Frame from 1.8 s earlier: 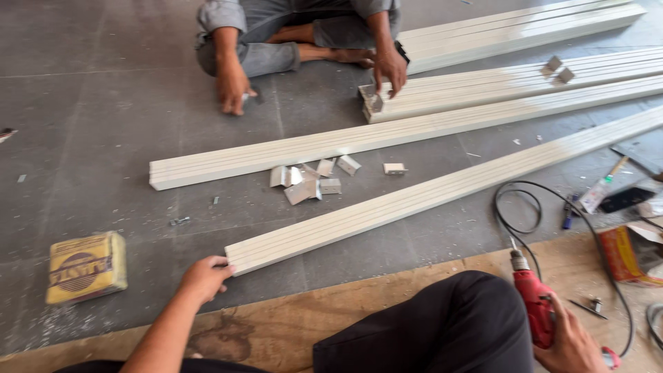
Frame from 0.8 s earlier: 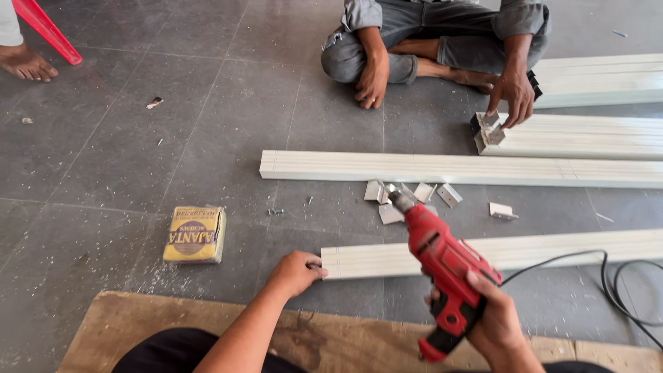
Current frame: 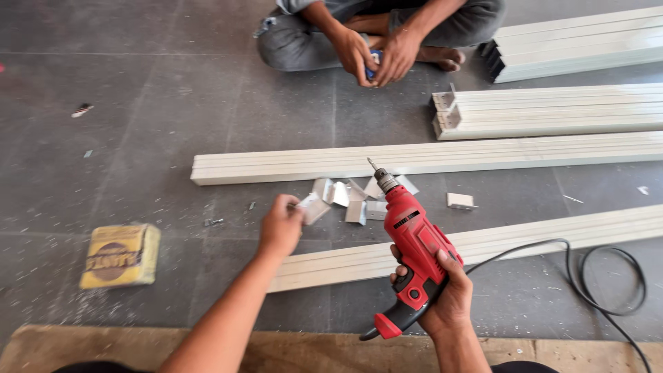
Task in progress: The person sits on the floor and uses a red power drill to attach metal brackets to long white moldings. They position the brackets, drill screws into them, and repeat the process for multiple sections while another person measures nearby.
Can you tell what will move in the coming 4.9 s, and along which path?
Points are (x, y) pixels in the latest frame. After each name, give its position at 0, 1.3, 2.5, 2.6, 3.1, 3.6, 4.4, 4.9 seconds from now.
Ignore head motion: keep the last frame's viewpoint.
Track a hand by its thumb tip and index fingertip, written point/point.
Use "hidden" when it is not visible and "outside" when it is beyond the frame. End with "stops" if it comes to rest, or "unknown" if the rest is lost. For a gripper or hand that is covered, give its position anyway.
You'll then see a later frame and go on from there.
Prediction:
red power drill: (416, 249) (391, 263) (385, 261) (384, 261) (385, 264) (384, 264) (379, 259) (362, 272)
metal angle bracket: (313, 208) (223, 227) (277, 274) (276, 274) stops
left hand: (302, 209)/(300, 204) (221, 242)/(219, 235) (267, 280)/(278, 249) (269, 285)/(266, 244) (266, 294)/(263, 262) (268, 294)/(264, 260) (256, 209)/(248, 207) (253, 204)/(254, 202)
right hand: (441, 252)/(415, 233) (411, 257)/(388, 243) (405, 257)/(383, 245) (405, 257)/(384, 245) (403, 257)/(383, 247) (401, 257)/(382, 245) (401, 263)/(379, 241) (381, 275)/(358, 258)

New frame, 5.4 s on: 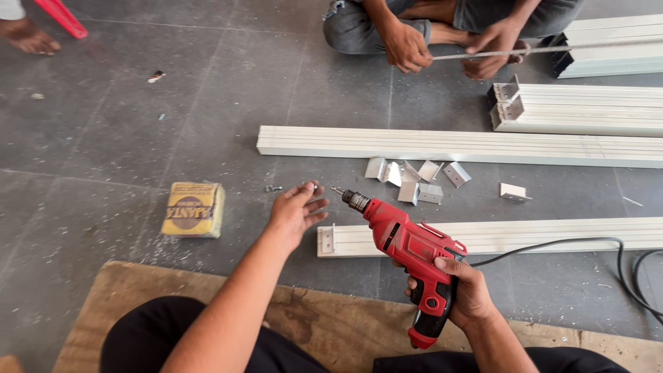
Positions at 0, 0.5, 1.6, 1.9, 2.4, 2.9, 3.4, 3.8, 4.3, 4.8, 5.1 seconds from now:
red power drill: (414, 254) (412, 268) (422, 256) (425, 250) (430, 248) (442, 250) (380, 223) (359, 220) (364, 221) (358, 221) (322, 222)
small metal screw: (315, 188) (320, 201) (338, 188) (344, 178) (352, 176) (341, 189) (290, 232) (277, 234) (280, 237) hidden hidden
left hand: (311, 188)/(318, 187) (311, 198)/(320, 201) (329, 260)/(324, 224) (329, 259)/(323, 226) (330, 258)/(325, 228) (330, 256)/(327, 228) (327, 257)/(324, 229) (325, 256)/(323, 228) (327, 256)/(323, 230) (327, 256)/(320, 228) (329, 257)/(319, 233)
right hand: (440, 260)/(411, 244) (435, 280)/(412, 259) (438, 267)/(418, 248) (440, 260)/(420, 243) (447, 259)/(425, 238) (453, 261)/(442, 240) (357, 240)/(369, 206) (325, 235)/(339, 206) (331, 236)/(339, 205) (327, 235)/(335, 211) (333, 243)/(337, 222)

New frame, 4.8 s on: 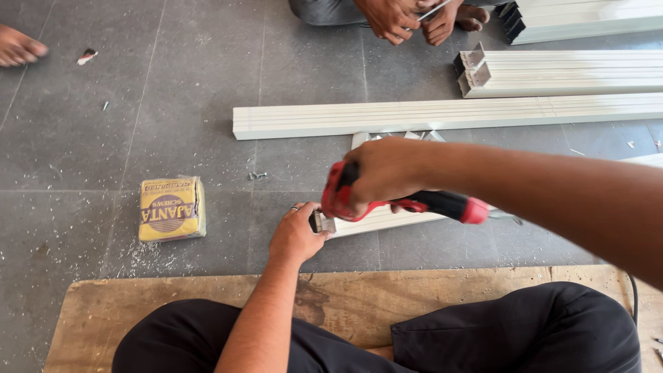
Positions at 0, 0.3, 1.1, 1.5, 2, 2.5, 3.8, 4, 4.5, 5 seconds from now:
red power drill: (383, 195) (347, 200) (349, 207) (349, 204) (337, 207) (340, 206) (338, 214) (338, 212) (447, 187) (439, 208)
left hand: (329, 235)/(318, 208) (332, 236)/(317, 214) (330, 236)/(320, 218) (332, 234)/(320, 211) (334, 236)/(323, 207) (334, 236)/(321, 206) (336, 237)/(320, 204) (334, 236)/(319, 204) (334, 236)/(327, 209) (346, 240)/(330, 204)
right hand: (358, 212)/(353, 188) (364, 220)/(359, 199) (366, 219)/(351, 207) (352, 224)/(350, 200) (347, 230)/(341, 195) (356, 228)/(344, 192) (366, 235)/(344, 200) (369, 234)/(345, 199) (447, 189)/(430, 167) (452, 205)/(429, 204)

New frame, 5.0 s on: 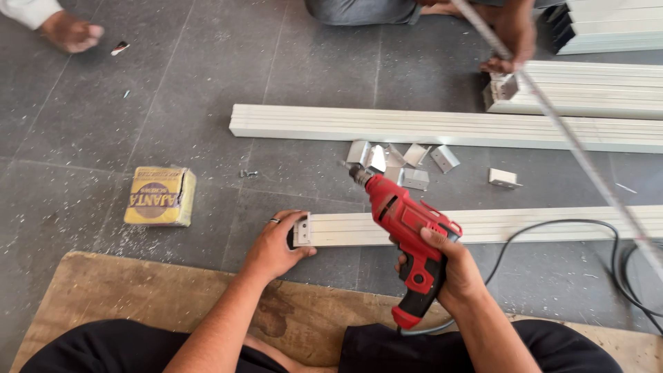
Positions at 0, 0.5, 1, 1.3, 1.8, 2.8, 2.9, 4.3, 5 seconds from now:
red power drill: (414, 233) (403, 225) (401, 228) (388, 234) (381, 262) (328, 239) (326, 240) (315, 239) (306, 238)
small metal screw: (252, 173) (252, 173) (254, 172) (273, 179) (270, 203) (258, 241) (257, 241) (269, 250) hidden
left hand: (316, 253)/(305, 212) (296, 227)/(288, 196) (255, 170)/(253, 171) (274, 182)/(277, 175) (264, 200)/(273, 194) (297, 232)/(298, 221) (298, 231)/(299, 222) (305, 248)/(303, 228) (315, 256)/(304, 212)
right hand: (425, 233)/(408, 227) (419, 228)/(400, 220) (415, 228)/(400, 222) (407, 240)/(391, 231) (397, 281)/(389, 240) (280, 254)/(308, 217) (278, 255)/(306, 216) (272, 257)/(294, 213) (285, 264)/(302, 213)

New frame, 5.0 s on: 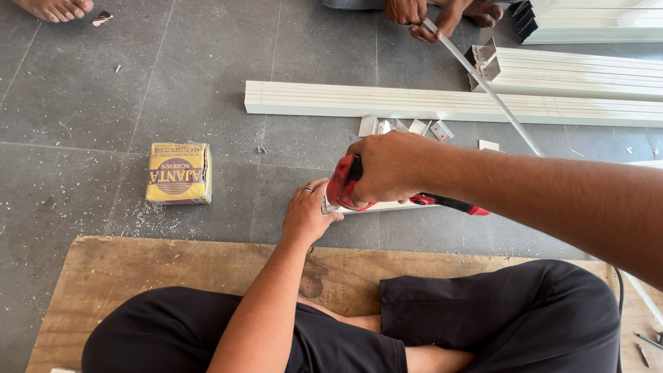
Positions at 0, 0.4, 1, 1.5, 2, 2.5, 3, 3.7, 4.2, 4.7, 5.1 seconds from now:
red power drill: (373, 186) (366, 182) (378, 183) (371, 183) (356, 180) (404, 169) (397, 164) (391, 170) (376, 175) (377, 174) (377, 167)
right hand: (363, 206)/(360, 169) (363, 203)/(358, 172) (369, 199)/(358, 167) (365, 202)/(356, 170) (370, 196)/(357, 165) (381, 183)/(378, 161) (370, 179)/(367, 153) (360, 188)/(360, 166) (350, 187)/(356, 180) (356, 186)/(353, 180) (355, 182)/(353, 177)

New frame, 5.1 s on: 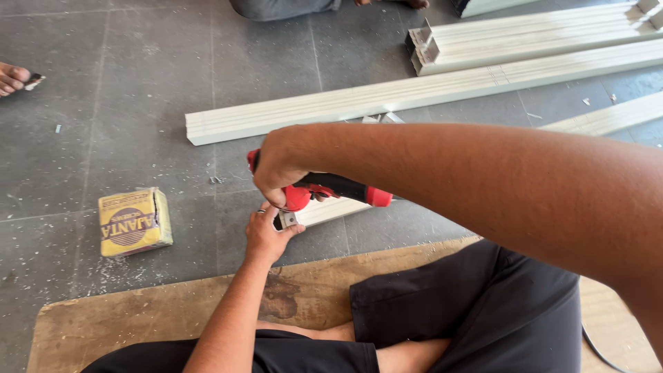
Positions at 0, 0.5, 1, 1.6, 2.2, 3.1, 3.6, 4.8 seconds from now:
red power drill: (309, 184) (317, 177) (314, 180) (327, 155) (361, 184) (306, 157) (288, 166) (374, 247)
small metal screw: hidden hidden hidden (279, 203) (276, 104) hidden hidden (299, 200)
left hand: (304, 229)/(287, 202) (304, 229)/(283, 203) (289, 211)/(281, 201) (290, 213)/(285, 205) (300, 229)/(283, 199) stops
right hand: (287, 205)/(288, 199) (289, 196)/(287, 178) (288, 201)/(294, 190) (294, 169)/(292, 150) (377, 206)/(349, 173) (283, 170)/(281, 170) (272, 178)/(263, 171) (386, 243)/(369, 249)

